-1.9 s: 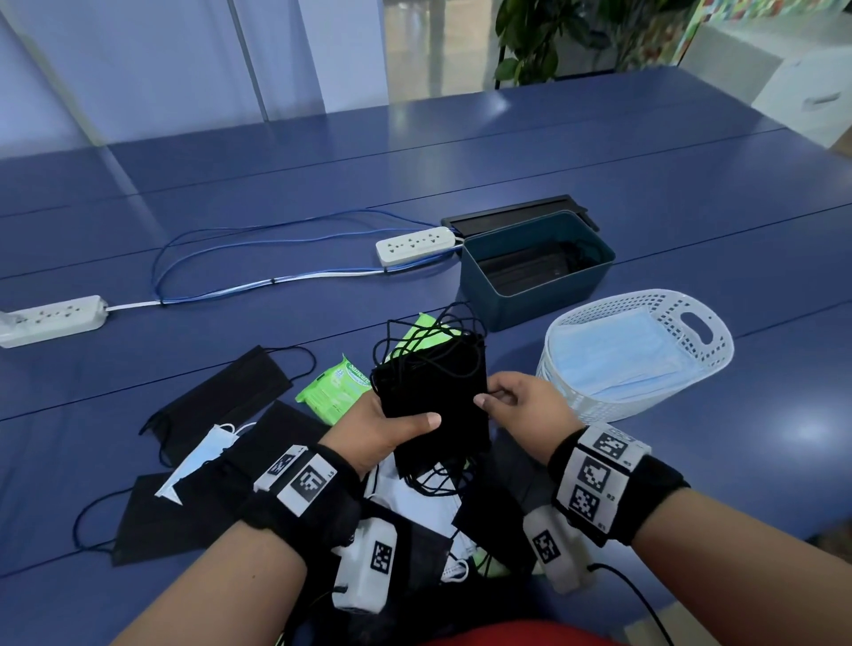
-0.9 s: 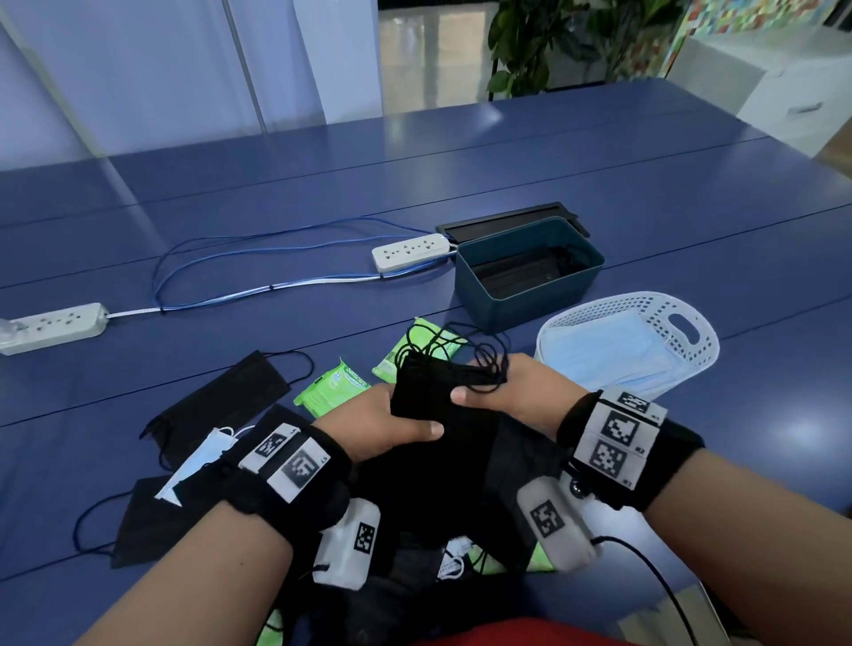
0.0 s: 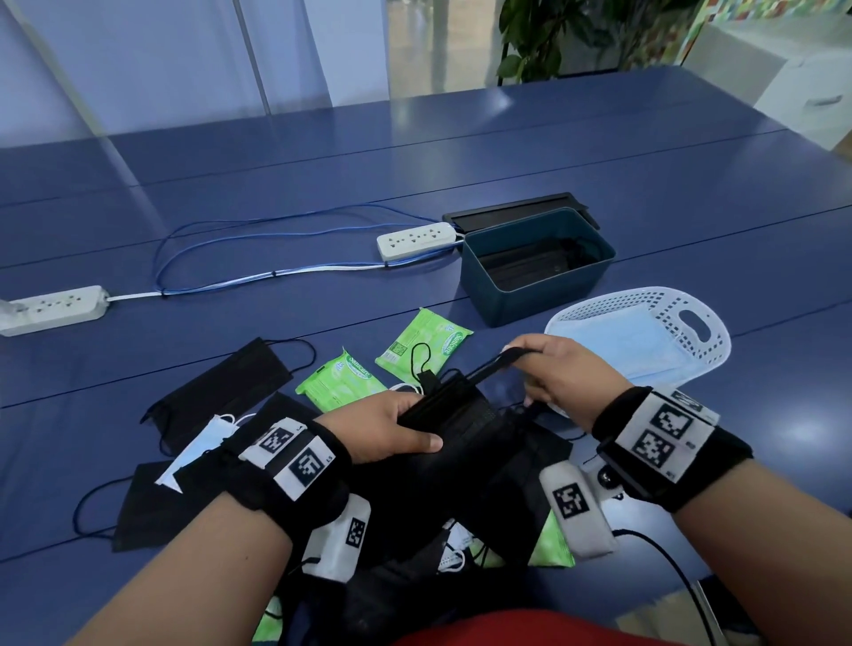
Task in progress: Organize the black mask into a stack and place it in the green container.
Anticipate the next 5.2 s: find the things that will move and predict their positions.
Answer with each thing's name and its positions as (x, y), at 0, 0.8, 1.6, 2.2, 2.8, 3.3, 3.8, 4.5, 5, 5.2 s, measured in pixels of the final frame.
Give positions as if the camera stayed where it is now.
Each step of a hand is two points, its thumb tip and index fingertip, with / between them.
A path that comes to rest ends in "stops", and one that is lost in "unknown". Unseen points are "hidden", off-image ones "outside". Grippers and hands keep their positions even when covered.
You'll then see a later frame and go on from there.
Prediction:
stack of black masks: (455, 420) (455, 416) (452, 407) (448, 403) (480, 367) (444, 355) (521, 272) (549, 227) (539, 254) (539, 254)
left hand: (446, 445)/(444, 432) (440, 438)/(444, 432) (432, 436)/(435, 428) (439, 401)/(437, 397) (370, 360)/(365, 365) (337, 308)/(358, 291) (390, 267)/(391, 260) (477, 236)/(497, 222) (494, 241)/(494, 233) (434, 277)/(442, 271)
right hand: (505, 358)/(500, 367) (453, 341)/(469, 364) (449, 412)/(434, 359) (462, 399)/(470, 405) (521, 364)/(529, 377) (535, 350)/(544, 377) (657, 222)/(660, 206) (623, 188)/(615, 181) (612, 187)/(600, 190) (624, 196)/(610, 197)

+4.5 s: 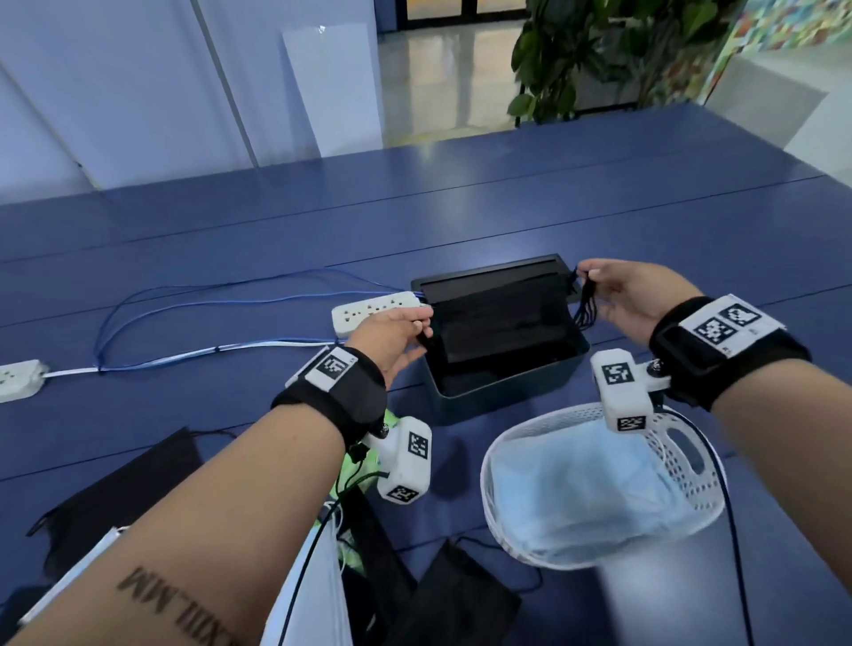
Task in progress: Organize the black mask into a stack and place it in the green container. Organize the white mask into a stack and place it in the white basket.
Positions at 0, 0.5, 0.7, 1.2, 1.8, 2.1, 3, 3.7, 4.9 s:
stack of black masks: (503, 320) (495, 346) stops
stack of white masks: (313, 593) (313, 593) (313, 593) (313, 593) (321, 609) (354, 556) (256, 539) (234, 524) (275, 525)
bluish-white mask: (80, 570) (80, 570) (80, 570) (80, 570) (80, 570) (91, 504) (88, 553) stops
bunch of black masks: hidden hidden hidden (196, 591) (192, 583) (137, 587) hidden hidden hidden
left hand: (414, 330)/(434, 318) (424, 345)/(429, 332) (337, 397)/(349, 390) (181, 588)/(177, 570) (144, 644)/(104, 582) (106, 607)/(41, 557) (210, 576)/(211, 534) (180, 555)/(187, 527) (180, 550)/(171, 531)
right hand: (590, 278)/(579, 271) (572, 281)/(560, 281) (573, 305)/(555, 307) (385, 575)/(379, 581) (319, 621)/(345, 613) (368, 540)/(379, 547) (249, 552)/(275, 540) (302, 573)/(294, 586) (336, 507)/(323, 503)

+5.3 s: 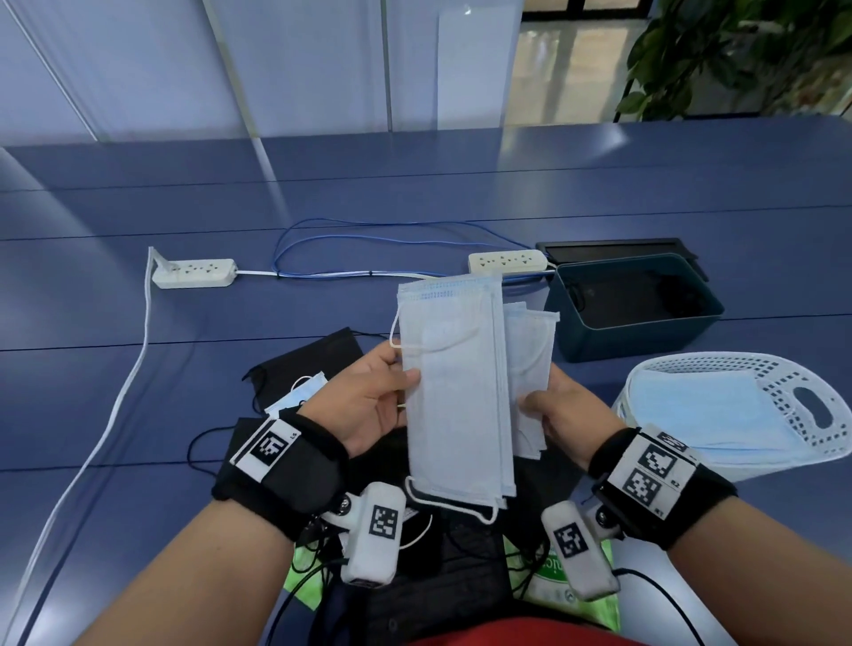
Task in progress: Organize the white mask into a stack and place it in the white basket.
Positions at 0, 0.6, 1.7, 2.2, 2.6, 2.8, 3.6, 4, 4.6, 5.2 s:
stack of white masks: (462, 389) (457, 381) (375, 383) (424, 392) (422, 410) (424, 407) (345, 381) (378, 353) (270, 432) (234, 445)
bluish-white mask: (298, 393) (298, 393) (298, 393) (298, 393) (298, 393) (284, 393) (291, 434) (254, 418) hidden hidden
stack of black masks: (391, 502) (391, 502) (391, 502) (391, 502) (391, 502) (391, 502) (391, 502) (391, 502) (361, 483) (355, 482)
bunch of black masks: hidden hidden hidden (322, 454) (322, 454) (315, 455) (253, 463) (196, 470) stops
left hand: (424, 378)/(433, 352) (444, 376)/(436, 341) (347, 386)/(345, 365) (285, 436)/(268, 428) (282, 396)/(275, 409) (270, 365)/(253, 379) (226, 396)/(265, 387) (193, 389)/(231, 377) (242, 420)/(255, 386) (205, 434)/(216, 406)
right hand: (516, 404)/(500, 359) (456, 396)/(464, 363) (416, 402)/(403, 390) (451, 420)/(438, 406) (456, 433)/(443, 421) (457, 432)/(443, 420) (371, 412)/(367, 395) (413, 386)/(396, 373) (359, 452)/(371, 446) (402, 454)/(414, 445)

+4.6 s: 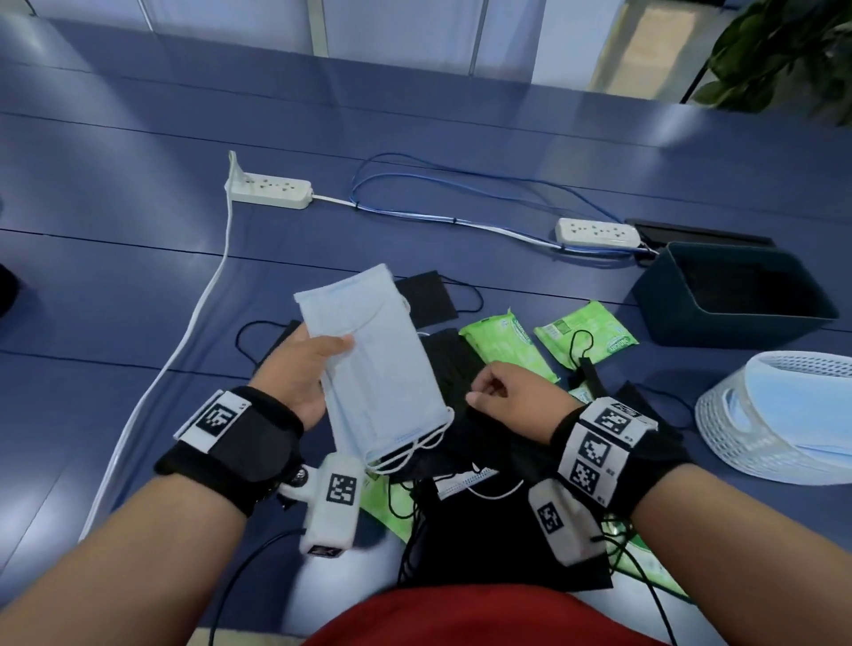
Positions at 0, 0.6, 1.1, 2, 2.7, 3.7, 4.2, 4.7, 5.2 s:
stack of white masks: (375, 362) (330, 370) (363, 360) (391, 364) (402, 369) (475, 355) (458, 361) (468, 350) (456, 356)
white mask: (466, 482) (466, 482) (466, 482) (504, 424) (566, 333) hidden hidden hidden hidden
stack of black masks: (486, 426) (484, 425) (607, 389) (607, 364) stops
left hand: (352, 344)/(363, 313) (306, 354)/(312, 327) (345, 341)/(349, 313) (373, 344)/(380, 317) (384, 348)/(392, 327) (506, 356)/(497, 293) (460, 427)/(475, 369) (471, 379)/(473, 332) (467, 371)/(469, 339)
right hand: (464, 396)/(475, 393) (501, 407)/(520, 399) (617, 382)/(624, 388) (516, 424)/(534, 403) (603, 332)/(573, 299) (490, 364)/(482, 321) (481, 377)/(468, 365) (494, 357)/(482, 322) (506, 358)/(480, 328)

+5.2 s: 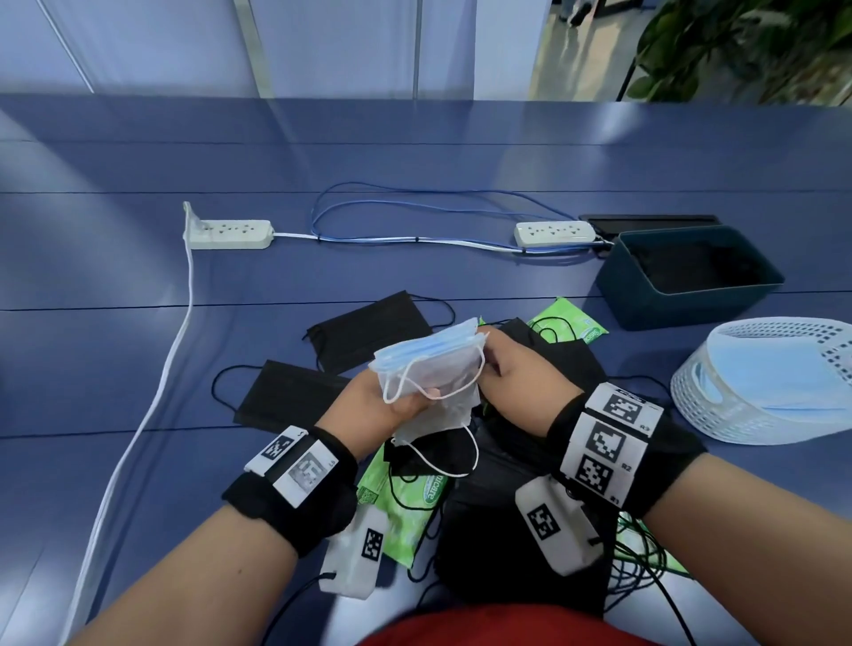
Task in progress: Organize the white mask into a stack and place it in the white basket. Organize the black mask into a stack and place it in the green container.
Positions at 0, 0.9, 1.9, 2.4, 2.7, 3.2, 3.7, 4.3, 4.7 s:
stack of white masks: (431, 373) (417, 374) (469, 379) (624, 349) (770, 326) (793, 376) (779, 380) (800, 359) (800, 359)
left hand: (443, 387)/(442, 354) (428, 382)/(433, 351) (474, 368)/(477, 354) (552, 379)/(548, 361) (665, 327)/(676, 317) (747, 371)/(724, 323) (739, 424)/(725, 410) (679, 375)/(658, 312) (536, 385)/(521, 389)
right hand: (480, 367)/(451, 342) (482, 379)/(463, 384) (483, 333)/(482, 291) (694, 312)/(679, 317) outside outside/(830, 372) (816, 432)/(773, 388) (820, 404)/(796, 364) (688, 440)/(702, 432)

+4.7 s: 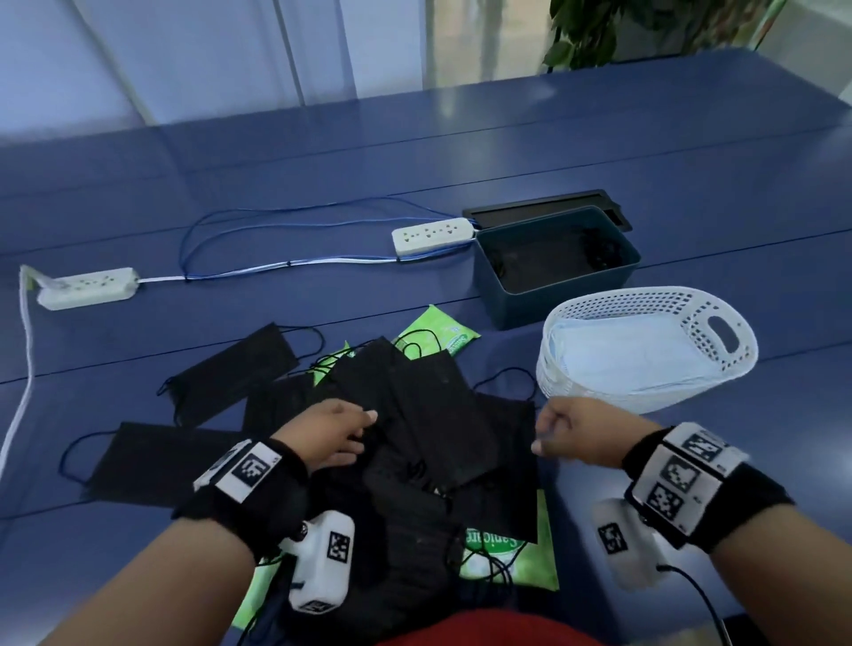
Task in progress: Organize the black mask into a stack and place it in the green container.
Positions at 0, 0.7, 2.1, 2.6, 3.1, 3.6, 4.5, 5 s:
stack of black masks: (446, 420) (462, 398) (386, 391) (222, 430) (221, 436) (346, 373) (382, 423) (459, 301)
black mask: (366, 380) (366, 380) hidden (409, 387) (438, 315) hidden hidden hidden
left hand: (377, 414)/(370, 418) (451, 400)/(430, 408) (375, 390)/(388, 374) (200, 415)/(226, 405) (201, 431)/(226, 414) (273, 343)/(354, 349) (385, 441)/(392, 442) (398, 325)/(408, 310)
right hand: (532, 448)/(544, 438) (501, 454)/(497, 445) (405, 367)/(413, 357) (435, 392)/(451, 366) (463, 327)/(463, 327) (390, 380)/(392, 364) (387, 410)/(336, 368) (513, 255)/(516, 254)

